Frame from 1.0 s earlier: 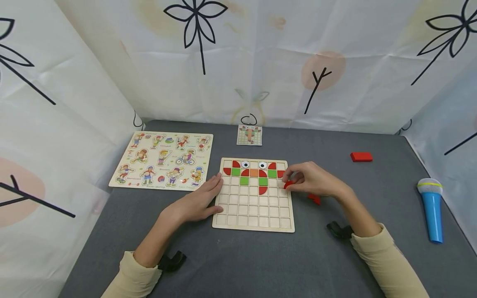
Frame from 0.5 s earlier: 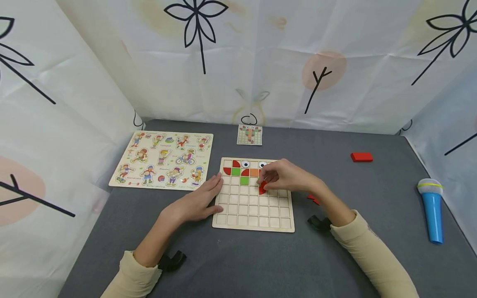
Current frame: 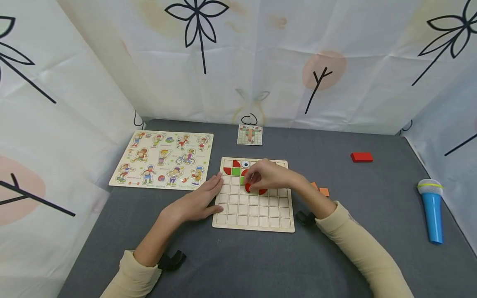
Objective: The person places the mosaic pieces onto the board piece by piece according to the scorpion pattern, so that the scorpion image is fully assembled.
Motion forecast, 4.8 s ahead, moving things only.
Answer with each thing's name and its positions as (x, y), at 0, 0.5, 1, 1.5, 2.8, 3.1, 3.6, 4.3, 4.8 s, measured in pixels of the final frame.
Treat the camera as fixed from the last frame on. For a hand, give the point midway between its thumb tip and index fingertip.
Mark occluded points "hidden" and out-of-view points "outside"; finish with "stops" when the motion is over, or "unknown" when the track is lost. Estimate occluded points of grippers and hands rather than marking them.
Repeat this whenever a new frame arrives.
orange square tile: hidden hidden hidden hidden hidden (300, 184) (299, 183) (275, 181) (257, 181)
right hand: (247, 189) (242, 191) (242, 194) (244, 192) (285, 189) (299, 186) (301, 185) (274, 184) (256, 183)

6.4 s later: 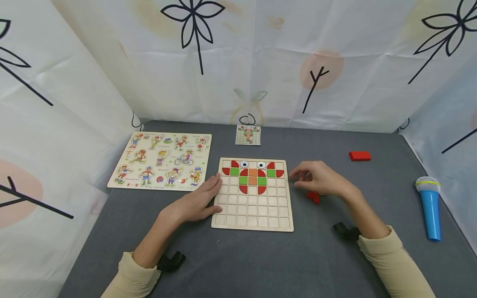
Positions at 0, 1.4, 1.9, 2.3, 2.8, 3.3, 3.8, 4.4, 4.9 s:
orange square tile: hidden (310, 182) (294, 180) (269, 185) (256, 189) stops
right hand: (293, 183) (310, 182) (294, 183) (268, 188) (254, 192) (251, 194) (270, 191) (315, 191) (323, 193)

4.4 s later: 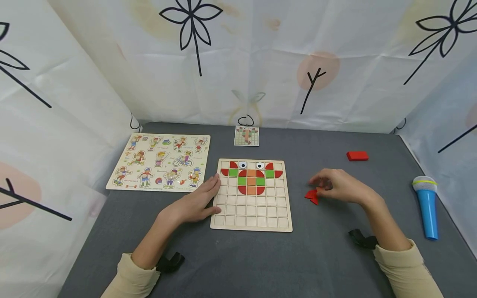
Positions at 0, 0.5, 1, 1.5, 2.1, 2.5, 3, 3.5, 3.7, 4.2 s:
orange square tile: (320, 190) (321, 190) (304, 187) (269, 195) (252, 201) stops
right hand: (313, 191) (322, 193) (304, 190) (268, 197) (250, 202) (255, 201) (292, 193) (310, 193) stops

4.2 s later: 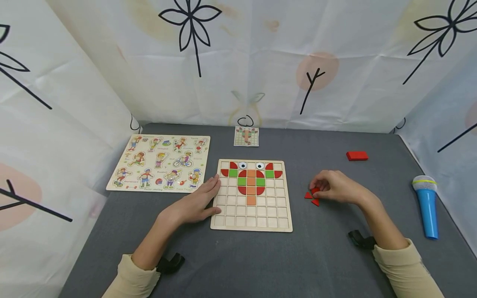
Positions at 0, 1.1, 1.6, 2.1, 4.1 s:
red quarter-circle tile: (315, 191) (260, 200) (251, 207) stops
right hand: (312, 194) (257, 204) (251, 210) (251, 218) (288, 201)

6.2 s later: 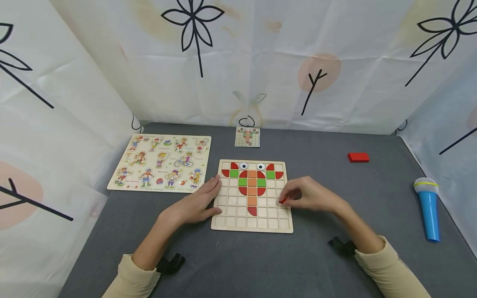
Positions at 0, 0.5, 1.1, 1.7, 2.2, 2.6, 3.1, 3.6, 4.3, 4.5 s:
red triangle tile: (283, 200) (268, 207) (260, 213) stops
red triangle tile: (317, 206) (317, 206) (317, 206) (317, 206) (317, 206) (317, 206) (317, 206) (315, 204) (282, 212) (268, 218)
right hand: (282, 206) (266, 211) (260, 216) (260, 215) (262, 212) (284, 208) (311, 207) (313, 207) (280, 215) (267, 221)

